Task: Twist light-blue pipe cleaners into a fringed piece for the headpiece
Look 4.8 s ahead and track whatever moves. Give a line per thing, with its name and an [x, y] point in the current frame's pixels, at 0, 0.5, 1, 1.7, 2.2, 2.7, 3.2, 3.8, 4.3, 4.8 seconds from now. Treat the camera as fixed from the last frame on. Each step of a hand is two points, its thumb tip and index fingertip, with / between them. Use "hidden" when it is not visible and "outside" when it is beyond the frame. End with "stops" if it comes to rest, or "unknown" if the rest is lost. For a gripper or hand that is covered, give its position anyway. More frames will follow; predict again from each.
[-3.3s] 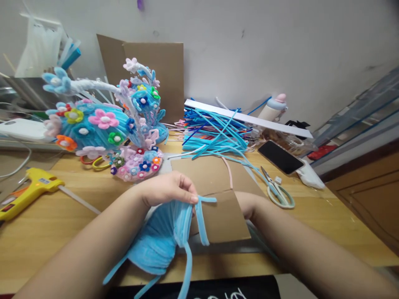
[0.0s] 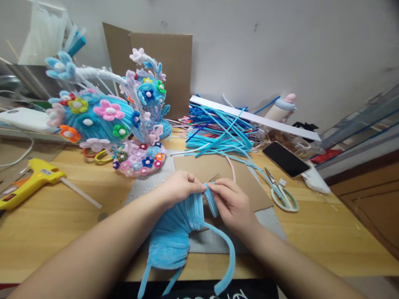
small cardboard rectangle: [213, 204] [216, 204] [216, 204] [219, 210] [220, 212] [220, 213] [220, 212] [221, 212] [221, 213] [215, 203]
left hand: [209, 188]/[202, 195] [209, 188]/[202, 195] [209, 189]/[202, 196] [209, 191]/[202, 197] [209, 192]/[201, 198] [210, 193]/[202, 198] [209, 193]/[204, 198] [210, 194]/[203, 199] [210, 197]/[203, 200] [207, 189]/[201, 193]
right hand: [216, 194]/[207, 188] [219, 191]/[210, 186] [211, 188]/[212, 189] [212, 190]/[214, 190] [216, 190]/[213, 191] [214, 191]/[214, 194] [217, 192]/[214, 194] [216, 191]/[215, 195] [217, 193]/[215, 195] [212, 190]/[214, 189]

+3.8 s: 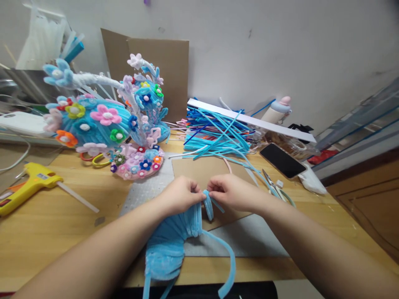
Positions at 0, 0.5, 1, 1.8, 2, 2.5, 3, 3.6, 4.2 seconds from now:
small cardboard rectangle: [218, 215] [218, 215] [213, 206] [215, 203] [215, 204] [216, 213] [211, 206] stops
left hand: [207, 196]/[201, 202] [207, 200]/[201, 203] [204, 191]/[199, 196] [206, 191]/[199, 195] [205, 191]/[199, 196] [203, 193]/[198, 198] [204, 189]/[198, 195] stops
right hand: [213, 194]/[212, 197] [214, 195]/[212, 197] [209, 192]/[211, 192] [211, 187]/[209, 190] [209, 189]/[208, 189] [209, 192]/[208, 194] [207, 186]/[208, 192] [205, 183]/[205, 186] [206, 184]/[207, 181]

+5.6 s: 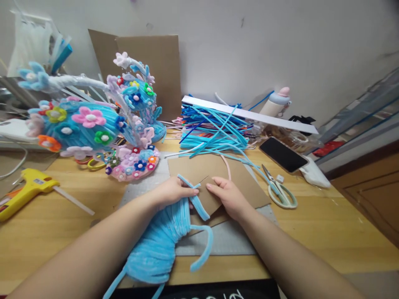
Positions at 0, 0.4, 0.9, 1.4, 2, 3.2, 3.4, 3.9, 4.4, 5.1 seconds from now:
light-blue fringed pipe cleaner piece: [162, 235] [168, 225] [173, 220] [178, 224] [178, 223] [179, 228] [179, 229] [179, 228] stops
small cardboard rectangle: [209, 199] [216, 180] [212, 173] stops
left hand: [202, 193]/[201, 198] [196, 182]/[195, 186] [200, 189]/[199, 188] [207, 194]/[204, 195] [204, 191]/[205, 190] [210, 195]/[212, 196] [208, 196]/[212, 195] [207, 195]/[207, 197] stops
right hand: [207, 185]/[201, 185] [224, 170]/[225, 161] [204, 187]/[202, 182] [210, 187]/[207, 189] [209, 185]/[207, 183] [210, 193]/[208, 189] [210, 195]/[208, 191] [208, 194]/[206, 190] stops

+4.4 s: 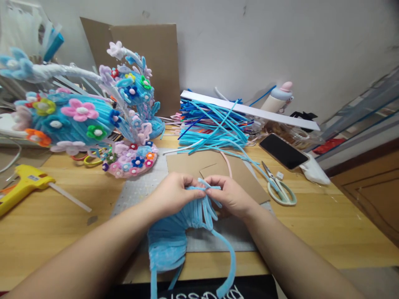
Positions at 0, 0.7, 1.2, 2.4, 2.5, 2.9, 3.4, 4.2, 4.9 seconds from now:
right hand: [205, 192]/[203, 190] [205, 192]/[203, 188] [204, 193]/[201, 190] [204, 187]/[209, 192] [204, 187]/[209, 193] [204, 187]/[211, 193] [202, 187]/[209, 192] [206, 184]/[211, 190] [207, 183]/[211, 190]

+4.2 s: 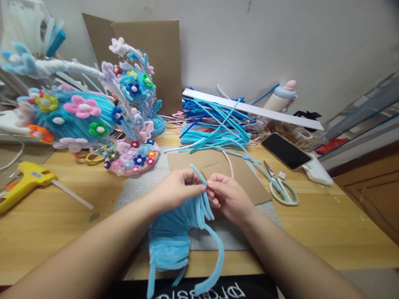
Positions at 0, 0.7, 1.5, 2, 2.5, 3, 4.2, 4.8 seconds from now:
light-blue fringed pipe cleaner piece: [175, 225] [176, 224] [177, 222] [177, 224] [178, 227] [176, 215] [176, 210] [178, 209]
left hand: [206, 188]/[206, 191] [209, 189]/[205, 187] [208, 188]/[208, 185] [211, 191]/[210, 185] [208, 189]/[210, 191] [194, 171]/[191, 176] [191, 166]/[190, 169] [191, 165]/[192, 170]
right hand: [208, 182]/[213, 189] [209, 182]/[213, 188] [211, 178]/[216, 186] [210, 179]/[215, 187] [209, 181]/[213, 189] [200, 205]/[201, 202] [198, 192]/[204, 196] [202, 188]/[202, 186]

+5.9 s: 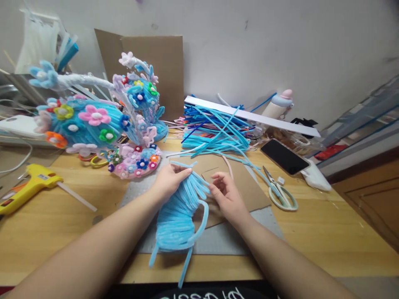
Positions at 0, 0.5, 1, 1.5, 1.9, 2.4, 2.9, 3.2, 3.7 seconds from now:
light-blue fringed pipe cleaner piece: [178, 213] [180, 207] [179, 209] [179, 212] [173, 216] [172, 233] [174, 228] stops
left hand: [194, 171]/[195, 176] [191, 166]/[191, 169] [194, 169]/[194, 172] [194, 170]/[194, 173] [200, 179]/[198, 184] [210, 201]/[206, 203] [210, 192]/[207, 194] [208, 194]/[206, 195] [204, 189]/[201, 190]
right hand: [210, 187]/[211, 182] [206, 191]/[208, 194] [208, 186]/[210, 188] [206, 190]/[211, 194] [207, 190]/[208, 192] [215, 196]/[206, 195] [210, 190]/[216, 197] [208, 190]/[214, 197] [205, 193]/[210, 199]

